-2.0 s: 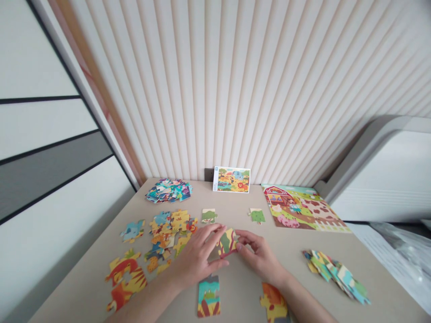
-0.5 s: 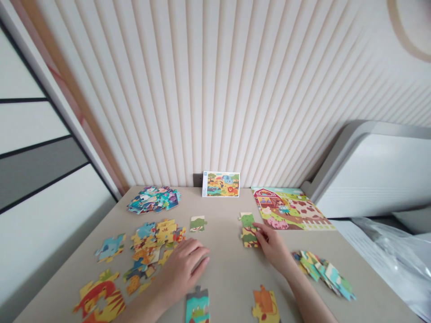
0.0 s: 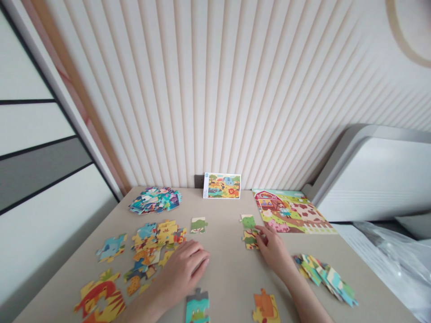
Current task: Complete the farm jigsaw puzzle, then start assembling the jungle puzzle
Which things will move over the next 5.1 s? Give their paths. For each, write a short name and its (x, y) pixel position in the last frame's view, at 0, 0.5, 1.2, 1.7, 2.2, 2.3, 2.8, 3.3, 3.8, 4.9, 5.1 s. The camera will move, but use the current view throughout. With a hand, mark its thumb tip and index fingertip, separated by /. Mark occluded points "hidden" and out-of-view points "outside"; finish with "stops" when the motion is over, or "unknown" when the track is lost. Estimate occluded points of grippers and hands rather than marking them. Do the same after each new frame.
left hand: (204, 259)/(209, 263) (204, 259)/(208, 263) (204, 258)/(208, 263) (203, 258)/(208, 263) (201, 254)/(205, 259) (199, 252)/(204, 256) (183, 241)/(188, 241) (152, 227)/(159, 221) (135, 294)/(143, 279) (141, 300)/(148, 289) (141, 300)/(148, 289)

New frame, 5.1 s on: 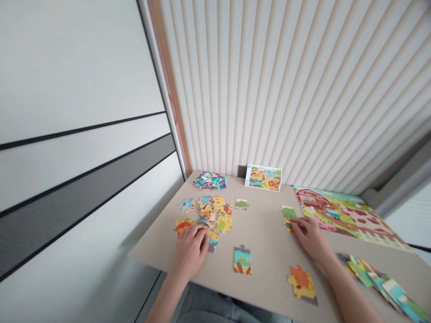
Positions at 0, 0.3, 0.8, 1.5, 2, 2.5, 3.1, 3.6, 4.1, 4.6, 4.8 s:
bunch of green and teal puzzle pieces: (393, 290) (393, 290) (393, 290) (373, 289) (407, 294) (380, 284) (381, 277) (393, 279) (388, 280) (393, 280) (393, 280)
right hand: (294, 224)/(290, 221) (293, 224)/(290, 221) (332, 260)/(325, 250) (364, 294)/(367, 272) (394, 292)/(398, 280) (366, 282)/(371, 267) (352, 277)/(350, 257) (381, 275)/(387, 264) (352, 281)/(350, 263) (295, 223)/(290, 220) (285, 214)/(280, 213)

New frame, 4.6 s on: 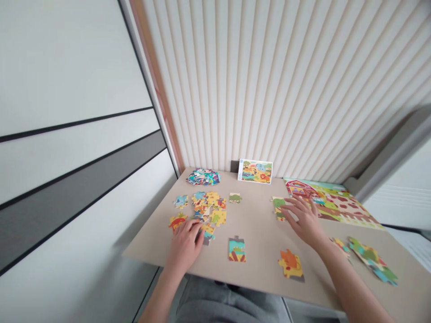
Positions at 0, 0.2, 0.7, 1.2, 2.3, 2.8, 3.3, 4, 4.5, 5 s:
blue and cream puzzle piece: hidden hidden hidden hidden (204, 209) (204, 209) (203, 210) (195, 222) (182, 217) (175, 217)
left hand: (201, 231)/(204, 226) (201, 232)/(203, 227) (217, 203)/(218, 199) (215, 210)/(216, 203) (205, 206)/(203, 202) (205, 207)/(205, 200) (203, 216)/(204, 212) (186, 225)/(191, 218) (173, 220)/(179, 214) (198, 227)/(204, 222)
right hand: (285, 212)/(281, 209) (275, 204)/(271, 204) (280, 213)/(277, 214) (281, 212)/(278, 213) (280, 210)/(278, 214) (279, 210)/(278, 213) stops

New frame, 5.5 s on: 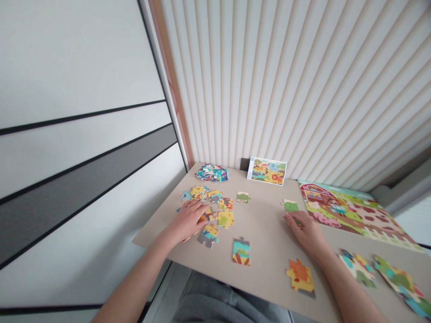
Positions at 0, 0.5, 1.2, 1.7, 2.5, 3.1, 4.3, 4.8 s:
orange and brown tree trunk puzzle piece: (209, 215) (215, 211) (238, 212) (243, 210) stops
left hand: (205, 220)/(211, 210) (217, 210)/(218, 198) (227, 222)/(233, 205) (246, 219)/(249, 200) (245, 220)/(242, 211) (246, 220)/(247, 207) (244, 217)/(245, 205) (244, 216)/(245, 204)
right hand: (288, 218)/(286, 220) (287, 218)/(284, 220) (284, 219)/(284, 227) (283, 219)/(281, 227) (255, 206)/(248, 196) (257, 207)/(249, 202) (293, 216)/(288, 213) (291, 216)/(287, 212)

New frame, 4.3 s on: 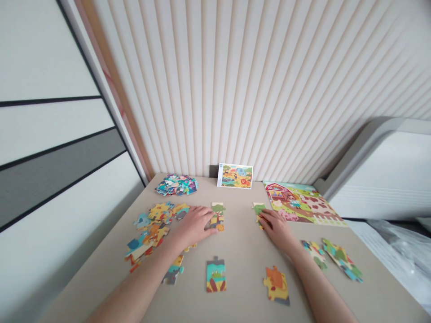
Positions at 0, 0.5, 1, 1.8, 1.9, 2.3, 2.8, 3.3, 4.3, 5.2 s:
yellow puzzle piece with red lion mane: (194, 223) (194, 223) (194, 223) (194, 223) (194, 223) (194, 223) (194, 223) (194, 223) (194, 217) (256, 251)
left hand: (217, 231)/(217, 216) (216, 230)/(217, 216) (215, 263)/(221, 250) (212, 304)/(225, 283) (212, 304)/(225, 283) (213, 304)/(225, 286) (213, 303)/(223, 286) (212, 308)/(223, 291) (196, 221)/(188, 216) (247, 262)/(254, 237)
right hand: (262, 219)/(258, 215) (261, 219)/(257, 215) (283, 280)/(277, 268) (286, 310)/(278, 286) (286, 310)/(279, 286) (285, 310)/(280, 287) (299, 268)/(293, 253) (287, 256)/(281, 247) (286, 257)/(280, 248) (284, 254)/(274, 240)

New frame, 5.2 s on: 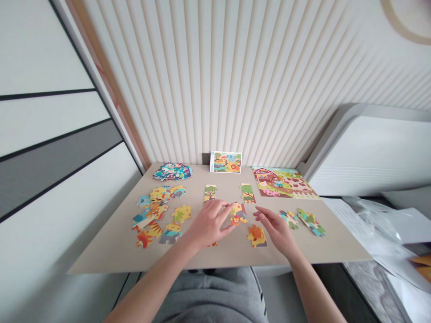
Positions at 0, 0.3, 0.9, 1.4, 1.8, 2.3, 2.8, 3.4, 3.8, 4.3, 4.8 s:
yellow puzzle piece with red lion mane: (238, 214) (254, 216) stops
left hand: (232, 223)/(237, 204) (248, 233)/(251, 214) (258, 261)/(261, 248) stops
right hand: (261, 216)/(256, 209) (258, 216)/(254, 210) (257, 217)/(257, 213) (258, 218)/(257, 211) (270, 220)/(267, 219) (266, 221)/(262, 220) (263, 222)/(259, 214) stops

